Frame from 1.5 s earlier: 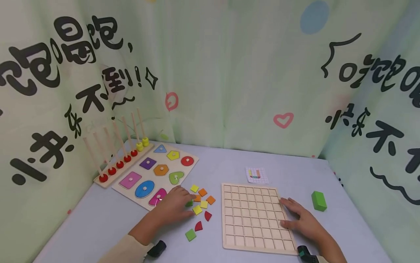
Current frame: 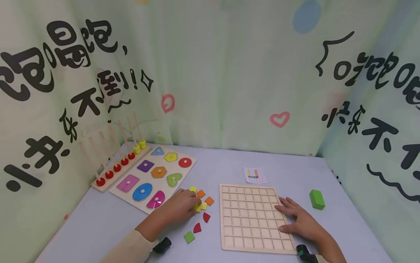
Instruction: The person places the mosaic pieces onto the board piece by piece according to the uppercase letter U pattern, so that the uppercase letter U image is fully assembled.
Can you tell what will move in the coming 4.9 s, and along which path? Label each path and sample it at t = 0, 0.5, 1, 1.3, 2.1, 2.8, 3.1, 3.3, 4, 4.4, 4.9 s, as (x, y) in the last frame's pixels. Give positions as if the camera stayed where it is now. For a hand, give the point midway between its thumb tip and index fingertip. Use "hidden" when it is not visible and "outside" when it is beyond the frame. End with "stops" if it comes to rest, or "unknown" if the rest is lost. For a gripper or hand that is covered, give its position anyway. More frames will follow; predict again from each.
yellow square tile: (198, 208) (211, 204) (225, 196) (230, 195) (234, 195) stops
left hand: (205, 208) (219, 203) (231, 195) (237, 194) (241, 195) (238, 195) (225, 195) (215, 191) (202, 191) stops

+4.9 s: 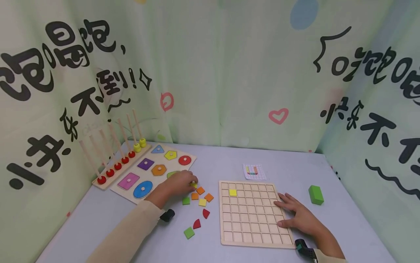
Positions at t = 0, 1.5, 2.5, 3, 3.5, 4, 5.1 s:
yellow square tile: (194, 186) (231, 198) stops
left hand: (203, 186) (238, 197) (242, 199) (241, 199) (226, 198) (207, 198) (209, 202)

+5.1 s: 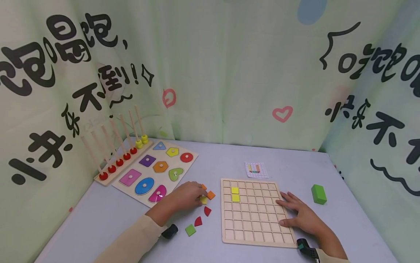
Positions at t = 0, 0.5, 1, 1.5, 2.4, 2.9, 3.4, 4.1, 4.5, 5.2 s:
yellow square tile: (204, 200) (204, 199) (210, 200) (222, 200) (236, 206) stops
left hand: (210, 200) (211, 198) (217, 200) (229, 201) (242, 205) (243, 205) (243, 206) (234, 204) (222, 207) (215, 213)

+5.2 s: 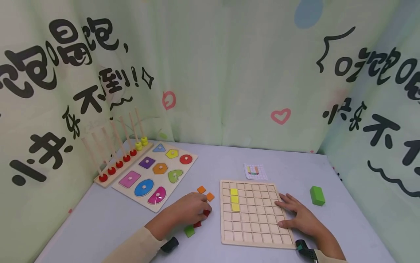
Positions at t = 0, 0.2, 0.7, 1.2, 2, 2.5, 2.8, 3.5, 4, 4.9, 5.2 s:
red quarter-circle tile: (207, 213) (206, 212) (206, 211) (211, 210) (227, 216) (233, 215) (236, 214) stops
left hand: (214, 214) (214, 214) (214, 214) (219, 212) (235, 217) (241, 217) (243, 216) (245, 216) (242, 216) (212, 225) (204, 229)

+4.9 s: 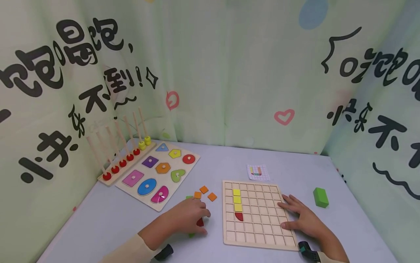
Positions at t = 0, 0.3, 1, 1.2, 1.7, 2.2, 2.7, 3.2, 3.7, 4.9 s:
green square tile: (192, 235) (192, 235) (191, 228) (190, 228) (190, 227) (191, 226) (202, 220) (221, 216) (233, 214) (247, 216)
left hand: (214, 225) (207, 228) (199, 228) (199, 229) (199, 228) (200, 228) (212, 221) (228, 216) (241, 214) (254, 215)

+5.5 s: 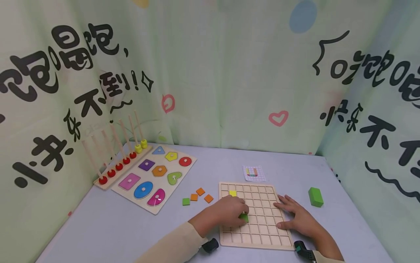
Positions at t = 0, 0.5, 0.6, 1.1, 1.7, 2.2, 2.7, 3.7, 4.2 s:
green square tile: (186, 202) (186, 202) (186, 202) (186, 202) (186, 202) (186, 200) (185, 201) (207, 201) (222, 202)
left hand: (251, 217) (243, 215) (237, 214) (213, 207) (196, 202) (194, 201) (194, 202) (215, 202) (229, 202)

